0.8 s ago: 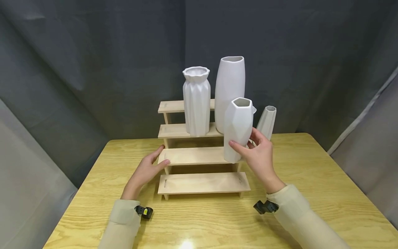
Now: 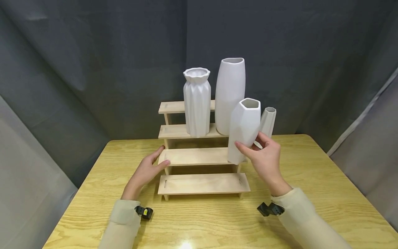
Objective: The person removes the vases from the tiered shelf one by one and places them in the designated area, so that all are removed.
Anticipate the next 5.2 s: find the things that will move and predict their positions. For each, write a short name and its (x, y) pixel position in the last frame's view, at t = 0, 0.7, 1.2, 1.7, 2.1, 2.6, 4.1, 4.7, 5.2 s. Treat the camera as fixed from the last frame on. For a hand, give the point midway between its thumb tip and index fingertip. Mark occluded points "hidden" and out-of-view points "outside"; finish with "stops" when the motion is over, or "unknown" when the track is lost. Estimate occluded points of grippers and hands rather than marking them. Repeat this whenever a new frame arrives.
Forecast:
white faceted geometric vase: (244, 131) (258, 135) (268, 136) (277, 139) (278, 142) (272, 142) (258, 137) (254, 137) (253, 137)
right hand: (245, 136) (259, 141) (267, 143) (276, 146) (277, 149) (272, 147) (259, 141) (256, 141) (254, 140)

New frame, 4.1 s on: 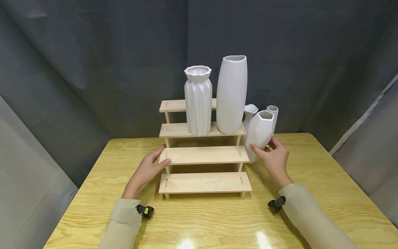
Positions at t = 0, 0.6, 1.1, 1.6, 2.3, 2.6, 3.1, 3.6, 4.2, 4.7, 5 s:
right hand: (261, 140) (258, 140) (256, 139) (255, 140) (255, 141) (256, 141) (261, 141) (264, 143) (265, 146) (263, 147) (260, 145)

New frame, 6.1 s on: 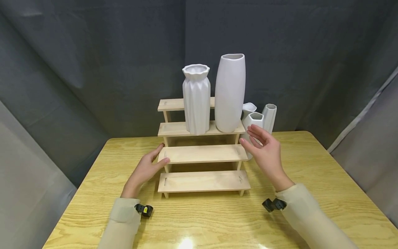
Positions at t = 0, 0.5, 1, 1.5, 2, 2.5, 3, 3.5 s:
right hand: (250, 132) (248, 129) (244, 124) (242, 121) (239, 118) (235, 113) (233, 111) (232, 109)

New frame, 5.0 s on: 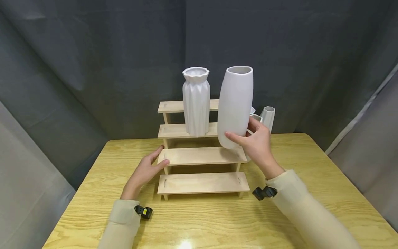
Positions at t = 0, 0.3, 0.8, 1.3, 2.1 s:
tall smooth white vase: (235, 108) (239, 112) (240, 121) (245, 130) (252, 138)
right hand: (237, 125) (240, 130) (242, 139) (246, 148) (253, 155)

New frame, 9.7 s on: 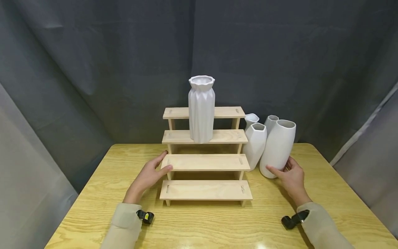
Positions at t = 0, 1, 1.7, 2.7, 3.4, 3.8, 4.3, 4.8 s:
right hand: (279, 158) (278, 157) (282, 158) (283, 164) (276, 166) (270, 165) (261, 160) (251, 152)

